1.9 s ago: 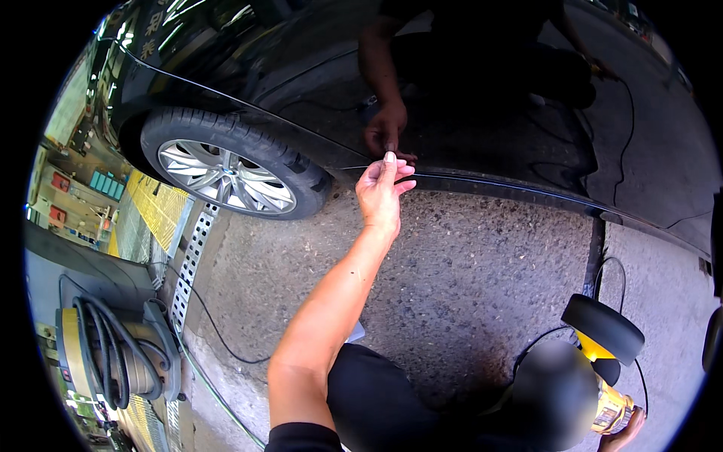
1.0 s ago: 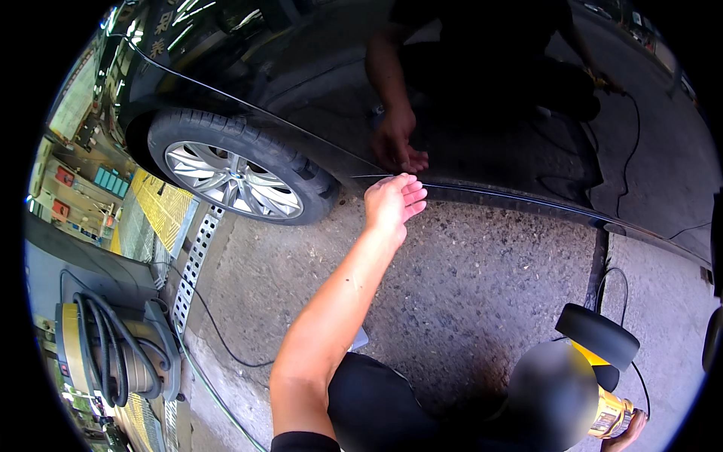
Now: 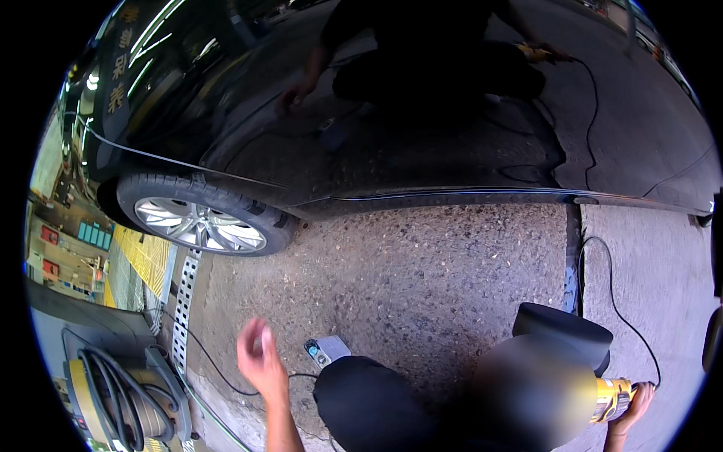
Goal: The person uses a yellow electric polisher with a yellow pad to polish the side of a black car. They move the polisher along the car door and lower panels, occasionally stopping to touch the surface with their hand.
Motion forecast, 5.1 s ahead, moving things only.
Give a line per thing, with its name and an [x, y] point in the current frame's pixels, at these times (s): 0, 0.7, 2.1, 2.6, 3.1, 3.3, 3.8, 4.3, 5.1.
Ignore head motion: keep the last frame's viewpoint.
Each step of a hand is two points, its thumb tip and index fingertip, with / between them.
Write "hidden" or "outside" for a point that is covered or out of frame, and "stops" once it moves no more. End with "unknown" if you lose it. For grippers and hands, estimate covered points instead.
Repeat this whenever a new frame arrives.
yellow electric polisher: [600, 398] [587, 412] [559, 375] [548, 368] [553, 317] [467, 226] [413, 235] [488, 238] [524, 220]
small gray bottle with blue cap: [329, 351] [327, 333] [283, 344] stops
left hand: [276, 332]/[261, 322] [337, 334]/[317, 330] [288, 340]/[277, 342] [379, 333]/[373, 310] [489, 329]/[486, 311] [424, 265]/[414, 259] [371, 249]/[357, 238] [436, 254]/[425, 250] [467, 236]/[454, 226]
right hand: [630, 385]/[634, 390] [629, 399]/[634, 401] [615, 383]/[626, 386] [603, 373]/[614, 373] [592, 313]/[609, 311] [565, 242]/[571, 231] [529, 227]/[535, 213] [547, 246]/[556, 238] [533, 238]/[537, 226]

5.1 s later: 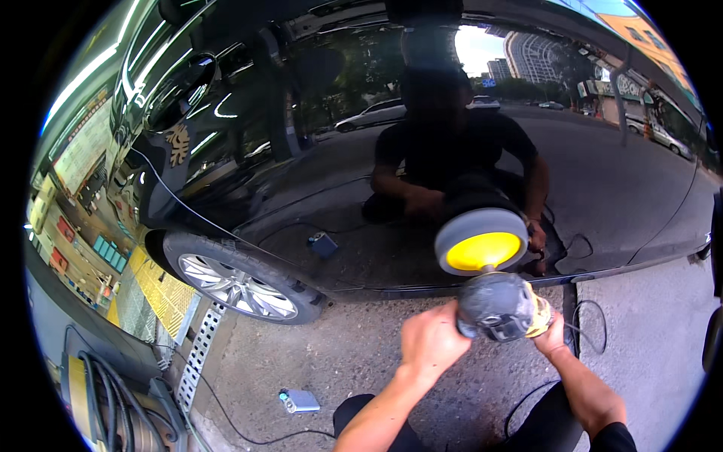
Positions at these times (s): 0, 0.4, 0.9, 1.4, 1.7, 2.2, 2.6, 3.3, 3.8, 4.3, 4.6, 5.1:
yellow electric polisher: [514, 305] [386, 314] [539, 319] [410, 328] [377, 338] [421, 370] [422, 373] [418, 370] [417, 368] [424, 368] [424, 369] [419, 368]
left hand: [467, 320]/[458, 313] [366, 313]/[352, 298] [504, 327]/[500, 327] [389, 337]/[381, 334] [357, 357]/[353, 353] [399, 394]/[393, 389] [398, 396]/[394, 388] [395, 394]/[391, 386] stops
right hand: [525, 319]/[530, 308] [493, 318]/[499, 309] [555, 333]/[562, 322] [492, 332]/[492, 322] [462, 339]/[459, 331] [473, 271]/[467, 285] [473, 269]/[460, 282] [471, 271]/[459, 279] [471, 273]/[459, 282] [468, 255]/[453, 264] stops

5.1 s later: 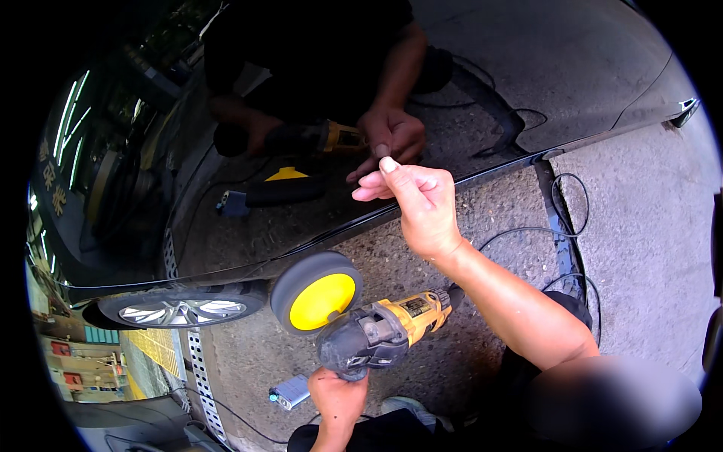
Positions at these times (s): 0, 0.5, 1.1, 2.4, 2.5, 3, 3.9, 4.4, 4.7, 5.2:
yellow electric polisher: [386, 325] [384, 326] [387, 326] [389, 253] [448, 211] [382, 252] [218, 201] [62, 318] [54, 285] [149, 104]
left hand: [367, 364]/[357, 356] [366, 364]/[356, 356] [365, 364]/[356, 354] [355, 317]/[337, 303] [399, 291]/[380, 268] [314, 302]/[305, 297] [86, 320]/[93, 311] [71, 333]/[78, 341] [60, 325]/[66, 334] [47, 261]/[61, 264]
right hand: [383, 165]/[362, 184] [387, 167]/[369, 190] [422, 149]/[408, 170] [486, 235]/[491, 217] [494, 220]/[498, 202] [442, 252]/[446, 233] [371, 319]/[359, 298] [133, 327]/[128, 299] [221, 379]/[217, 322] [482, 270]/[467, 219]

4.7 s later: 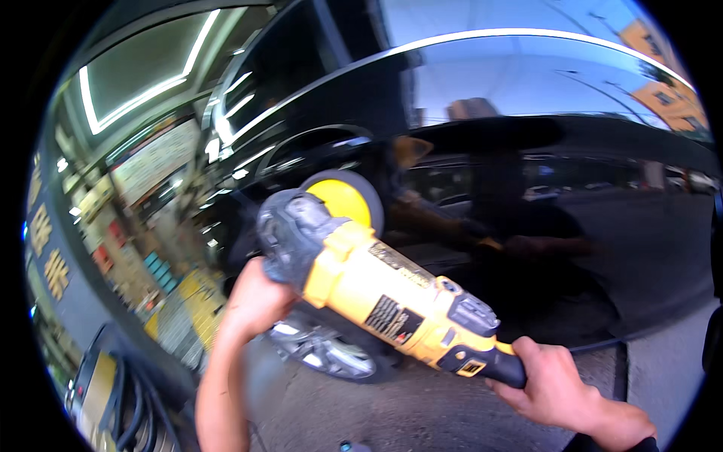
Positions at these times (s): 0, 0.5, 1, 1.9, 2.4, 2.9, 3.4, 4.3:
yellow electric polisher: [356, 277] [530, 280] [287, 268] [307, 270] [522, 289] [592, 307] [414, 389] [638, 343]
left hand: [293, 290]/[287, 298] [452, 289]/[440, 293] [248, 287]/[243, 293] [263, 297]/[256, 302] [522, 297]/[501, 294] [564, 344]/[559, 328] [403, 391]/[397, 387] [612, 371]/[606, 379]
right hand: [489, 387]/[508, 362] [577, 378]/[577, 358] [432, 369]/[455, 341] [468, 358]/[479, 334] [563, 397]/[567, 382] [607, 370]/[610, 362] [526, 378]/[524, 372] [690, 371]/[690, 367]

